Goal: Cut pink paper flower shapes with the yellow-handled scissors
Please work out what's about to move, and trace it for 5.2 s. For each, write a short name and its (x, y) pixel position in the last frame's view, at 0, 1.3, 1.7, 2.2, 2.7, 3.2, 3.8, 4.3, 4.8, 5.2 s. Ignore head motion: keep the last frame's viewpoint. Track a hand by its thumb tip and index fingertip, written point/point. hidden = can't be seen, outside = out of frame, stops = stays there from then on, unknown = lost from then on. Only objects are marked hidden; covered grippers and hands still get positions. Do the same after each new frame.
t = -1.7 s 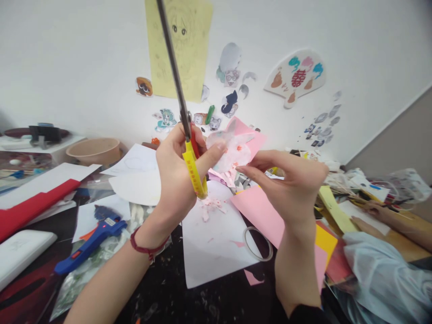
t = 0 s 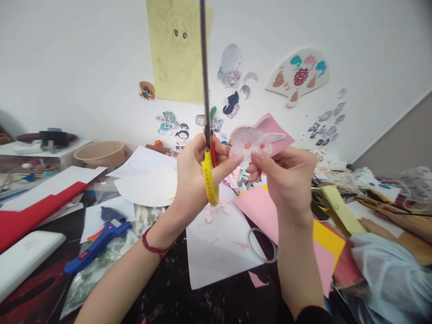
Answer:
yellow and red handled scissors: (208, 128) (209, 128) (216, 131) (219, 134) (221, 134) (249, 154) (251, 159) stops
pink paper piece with white rabbit template: (258, 144) (250, 155) (253, 160) (253, 165) (255, 165) (269, 169) (276, 170) (275, 173) (274, 173) (272, 175)
left hand: (251, 161)/(222, 155) (243, 156)/(214, 156) (247, 159)/(220, 160) (247, 163)/(220, 160) (251, 163)/(224, 162) (261, 183)/(230, 153) (253, 174)/(227, 159) (266, 179)/(226, 165) (260, 178)/(226, 171) (253, 178)/(221, 174)
right hand: (252, 153)/(254, 160) (250, 151)/(253, 157) (255, 146)/(255, 148) (255, 148)/(256, 150) (257, 148)/(259, 155) (276, 147)/(277, 156) (286, 156)/(291, 155) (286, 157)/(292, 160) (285, 157)/(295, 154) (284, 159)/(289, 162)

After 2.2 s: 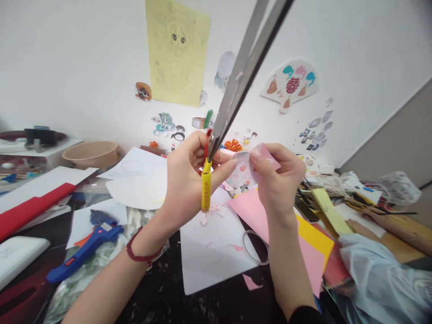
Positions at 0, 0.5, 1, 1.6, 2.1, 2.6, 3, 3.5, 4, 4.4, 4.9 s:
yellow and red handled scissors: (217, 138) (218, 137) (245, 157) (246, 162) (248, 163) (248, 164) (247, 165) (247, 167) (246, 165) (246, 169) (246, 170)
pink paper piece with white rabbit template: (248, 167) (250, 168) (264, 172) (270, 173) (269, 175) (269, 176) (266, 178) (266, 180) (268, 181) stops
left hand: (243, 166)/(217, 163) (247, 166)/(221, 164) (256, 186)/(226, 156) (249, 177)/(223, 162) (260, 182)/(223, 168) (255, 180)/(222, 173) (249, 181)/(218, 176) (246, 179)/(216, 177) (238, 184)/(222, 164) (251, 188)/(224, 170) (254, 191)/(224, 174)
right hand: (250, 152)/(252, 153) (253, 152)/(254, 158) (270, 151)/(271, 159) (279, 159)/(284, 158) (279, 160)/(285, 164) (278, 161)/(288, 158) (278, 163)/(282, 166) (281, 164)/(286, 166) (282, 165)/(287, 171) (278, 170)/(284, 173) (277, 170)/(287, 172)

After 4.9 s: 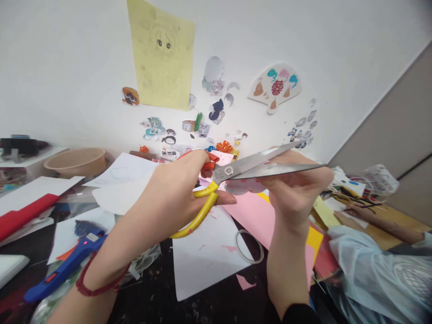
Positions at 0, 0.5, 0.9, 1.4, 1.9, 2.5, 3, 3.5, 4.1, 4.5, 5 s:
yellow and red handled scissors: (229, 171) (227, 172) (226, 173) (216, 147) (210, 142) (204, 139) (195, 139) (204, 142) (182, 135) (164, 137) (205, 141)
pink paper piece with white rabbit template: (246, 184) (246, 185) (248, 188) (243, 183) (239, 183) (234, 172) (232, 166) (228, 180) (219, 164) (219, 156) (218, 177)
left hand: (236, 191)/(208, 177) (233, 189)/(204, 178) (230, 193)/(198, 181) (236, 177)/(212, 177) (232, 181)/(208, 171) (222, 167)/(200, 169) (220, 163)/(197, 165) (227, 174)/(204, 167) (212, 158)/(189, 160) (210, 153)/(186, 157) (228, 175)/(203, 168)
right hand: (255, 170)/(261, 172) (255, 173)/(259, 175) (257, 174)/(259, 177) (243, 166)/(247, 174) (237, 170)/(240, 180) (232, 169)/(232, 150) (227, 166)/(229, 166) (222, 182)/(232, 188) (215, 176)/(215, 173) (216, 168)/(216, 166) (217, 184)/(221, 190)

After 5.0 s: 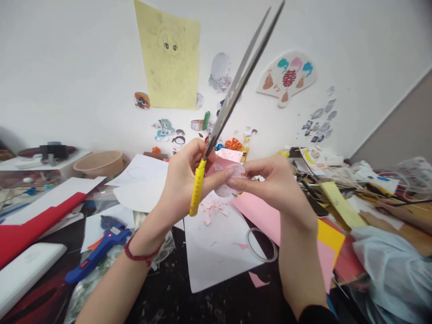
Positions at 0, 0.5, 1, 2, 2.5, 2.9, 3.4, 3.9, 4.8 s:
yellow and red handled scissors: (213, 140) (198, 137) (198, 134) (207, 140) (211, 144) (209, 141) (208, 141) (215, 148) (172, 201)
pink paper piece with white rabbit template: (227, 175) (225, 168) (230, 166) (237, 167) (238, 168) (243, 157) (241, 158) (242, 169) (255, 180)
left hand: (237, 172)/(212, 166) (230, 163)/(204, 160) (233, 166)/(205, 158) (228, 179)/(209, 168) (228, 180)/(210, 170) (231, 175)/(210, 167) (227, 175)/(207, 166) (229, 180)/(213, 172) (167, 214)/(157, 197)
right hand: (226, 181)/(231, 187) (217, 179)/(220, 178) (223, 174)/(234, 183) (230, 179)/(246, 184) (225, 179)/(248, 188) (232, 168)/(251, 181) (226, 171)/(247, 182) (225, 178)/(245, 183) (241, 193)/(265, 197)

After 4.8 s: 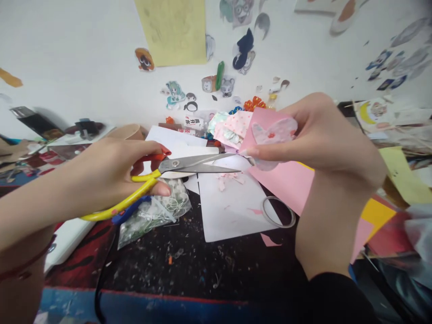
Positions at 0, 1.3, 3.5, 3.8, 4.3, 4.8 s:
yellow and red handled scissors: (175, 165) (188, 161) (184, 161) (191, 159) (196, 157) (196, 157)
pink paper piece with white rabbit template: (269, 135) (250, 143) (255, 139) (249, 141) stops
left hand: (169, 177)/(162, 161) (184, 188)/(156, 163) (179, 189)/(164, 157) (189, 183)/(164, 162) (182, 172)/(162, 164) (182, 169)/(163, 164)
right hand: (249, 153)/(281, 157) (229, 156)/(274, 158) (239, 156)/(284, 158) (236, 154)/(280, 155) (233, 154)/(277, 159) (234, 152)/(272, 162)

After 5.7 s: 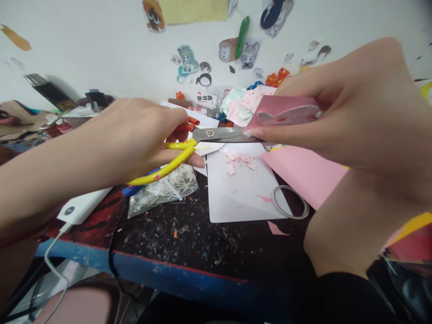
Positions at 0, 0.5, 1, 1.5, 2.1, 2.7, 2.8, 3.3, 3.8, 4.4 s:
yellow and red handled scissors: (210, 134) (210, 133) (196, 115) outside (224, 11) (247, 5) (250, 4) (249, 9) (245, 7) outside
pink paper piece with white rabbit template: (283, 113) (284, 112) (363, 54) hidden (348, 19) (284, 84) (279, 91) (267, 102) (259, 105) (274, 47)
left hand: (197, 150)/(171, 140) (211, 156)/(173, 141) (188, 137)/(174, 119) unknown
right hand: (255, 125)/(323, 134) (256, 127)/(336, 130) (291, 98)/(321, 111) unknown

